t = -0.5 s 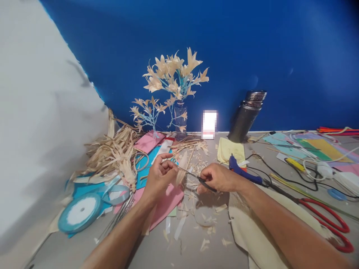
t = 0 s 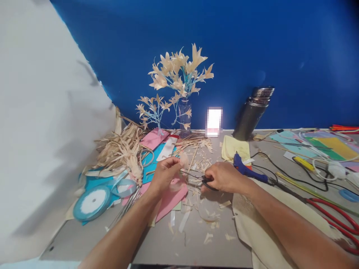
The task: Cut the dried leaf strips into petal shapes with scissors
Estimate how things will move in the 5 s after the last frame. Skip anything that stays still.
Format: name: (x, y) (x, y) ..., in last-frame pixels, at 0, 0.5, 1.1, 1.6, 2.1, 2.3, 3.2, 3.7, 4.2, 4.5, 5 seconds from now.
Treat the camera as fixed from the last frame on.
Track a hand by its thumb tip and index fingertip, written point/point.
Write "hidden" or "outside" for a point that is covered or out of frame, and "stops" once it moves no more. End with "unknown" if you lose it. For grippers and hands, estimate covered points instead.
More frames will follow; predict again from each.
small black-handled scissors: (202, 179) (195, 170) (194, 171) (206, 162) (210, 158) (211, 157) (204, 162) (200, 163) (196, 171) stops
pale dried leaf piece: (183, 163) (177, 158) (177, 160) (190, 169) (188, 166) (185, 164) (194, 171) (190, 166) (184, 156) (183, 157) (180, 157)
left hand: (185, 163)/(182, 165) (181, 160)/(179, 160) (183, 162)/(180, 165) (193, 171)/(185, 176) (193, 171)/(186, 174) (192, 169)/(186, 171) (194, 169)/(191, 177) (194, 169)/(187, 173) (186, 159)/(182, 163) (185, 160)/(180, 163) (182, 160)/(177, 163)
right hand: (203, 186)/(215, 184) (195, 173)/(193, 185) (193, 176)/(190, 185) (196, 173)/(197, 169) (207, 165)/(206, 164) (210, 164)/(210, 164) (196, 175)/(199, 170) (195, 171)/(197, 177) (197, 179)/(197, 189) (194, 178)/(199, 190) (192, 181)/(201, 191)

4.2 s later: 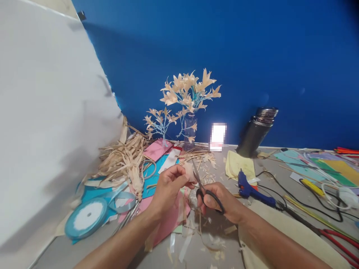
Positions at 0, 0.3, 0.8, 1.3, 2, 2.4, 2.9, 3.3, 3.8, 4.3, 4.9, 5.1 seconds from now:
small black-handled scissors: (202, 189) (202, 189) (201, 190) (204, 187) (207, 197) (207, 197) (209, 197) (210, 192) (208, 186) (212, 186) (210, 179) (215, 177)
pale dried leaf piece: (190, 173) (188, 173) (186, 173) (186, 173) (184, 182) (184, 180) (184, 181) (185, 177) (189, 177) (190, 177) (195, 184) (197, 189)
left hand: (192, 175)/(188, 180) (191, 176)/(186, 180) (188, 176)/(183, 179) (186, 177)/(182, 179) (183, 182)/(177, 182) (183, 178)/(177, 180) (183, 176)/(179, 178) (184, 173)/(179, 177) (187, 174)/(181, 179) (189, 175)/(183, 180) (192, 181)/(187, 184) (194, 184)/(188, 188)
right hand: (204, 199)/(201, 210) (200, 198)/(203, 211) (197, 200)/(206, 212) (205, 193)/(204, 206) (208, 209)/(213, 218) (207, 212)/(216, 216) (209, 213)/(220, 215) (209, 206)/(219, 211) (209, 195)/(214, 206) (218, 191)/(214, 206) (206, 196)/(203, 192) (204, 193)/(201, 184)

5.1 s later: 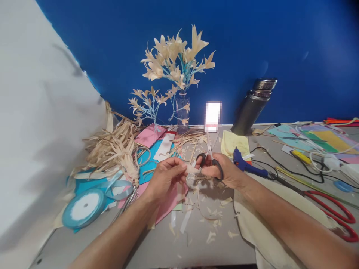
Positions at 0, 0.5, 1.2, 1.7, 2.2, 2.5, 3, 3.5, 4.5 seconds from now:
small black-handled scissors: (210, 157) (208, 158) (195, 176) (196, 175) (196, 176) (199, 163) (206, 160) (195, 178) (196, 177)
pale dried leaf piece: (192, 170) (190, 165) (180, 165) (179, 164) (179, 165) (181, 165) (193, 172) (181, 165) (179, 165)
left hand: (188, 166)/(183, 170) (191, 166)/(189, 168) (184, 166)/(180, 170) (182, 166)/(180, 170) (183, 166)/(180, 170) (184, 168)/(181, 169) (193, 171)/(190, 173) (182, 165)/(177, 167) (180, 165)/(177, 167)
right hand: (200, 173)/(196, 165) (195, 169)/(198, 166) (194, 186)/(203, 196) (195, 186)/(206, 195) (194, 186)/(206, 195) (195, 171)/(200, 181) (194, 176)/(197, 171) (196, 189)/(200, 198) (195, 190)/(208, 196)

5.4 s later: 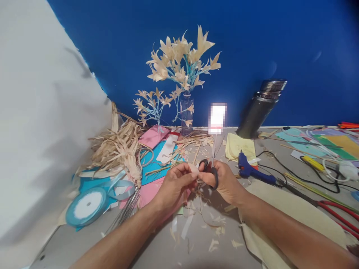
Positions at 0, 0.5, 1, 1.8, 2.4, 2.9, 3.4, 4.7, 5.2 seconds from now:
small black-handled scissors: (211, 165) (198, 180) (198, 180) (197, 181) (199, 180) (199, 182) (205, 167) hidden (213, 160)
pale dried leaf piece: (195, 170) (184, 167) (184, 168) (184, 169) (185, 172) (185, 171) (186, 169) hidden (199, 174)
left hand: (200, 175)/(194, 176) (189, 168)/(184, 172) (187, 169)/(183, 173) (188, 172)/(183, 176) (187, 175)/(184, 177) (186, 177)/(183, 177) (190, 173)/(186, 176) unknown
right hand: (196, 177)/(200, 171) (195, 190)/(202, 198) (195, 191)/(207, 201) (195, 193)/(205, 202) (198, 191)/(206, 202) (196, 191)/(209, 203) (195, 180)/(201, 181) unknown

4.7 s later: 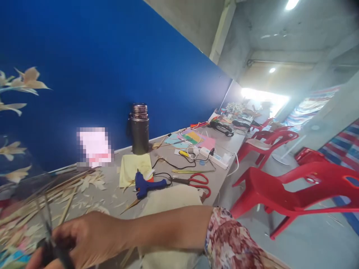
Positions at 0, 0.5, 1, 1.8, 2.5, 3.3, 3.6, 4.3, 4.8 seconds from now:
small black-handled scissors: hidden (29, 260) (41, 253) outside outside outside stops

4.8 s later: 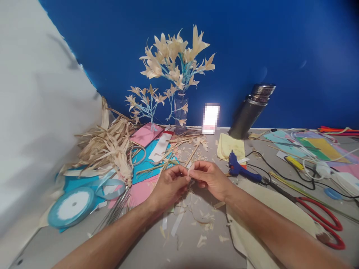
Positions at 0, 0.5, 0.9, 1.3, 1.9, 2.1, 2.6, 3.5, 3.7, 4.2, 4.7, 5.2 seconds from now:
small black-handled scissors: (192, 176) (192, 176) (194, 175) (197, 158) (183, 176) (183, 175) (183, 176) (183, 176) (184, 175) (189, 169) (192, 176) (231, 135)
pale dried leaf piece: (190, 171) (188, 165) (183, 162) (165, 149) (172, 156) (172, 156) (172, 156) (172, 157) (174, 157) (175, 157) (183, 163) (196, 140)
left hand: (193, 177)/(188, 177) (188, 173)/(183, 174) (184, 168)/(179, 170) (168, 157)/(162, 159) (175, 162)/(170, 164) (175, 163)/(170, 165) (176, 162)/(170, 165) (177, 163)/(170, 165) (177, 163)/(171, 165) (178, 164)/(172, 165) (186, 170)/(180, 171) (200, 140)/(196, 142)
right hand: (189, 173)/(193, 175) (196, 161)/(196, 163) (200, 177)/(195, 173) (197, 165)/(197, 163) (186, 180)/(187, 191) (185, 182)/(186, 192) (184, 183)/(188, 191) (183, 183)/(188, 192) (186, 181)/(186, 191) (187, 174)/(187, 184) (191, 182)/(187, 185) (224, 135)/(220, 145)

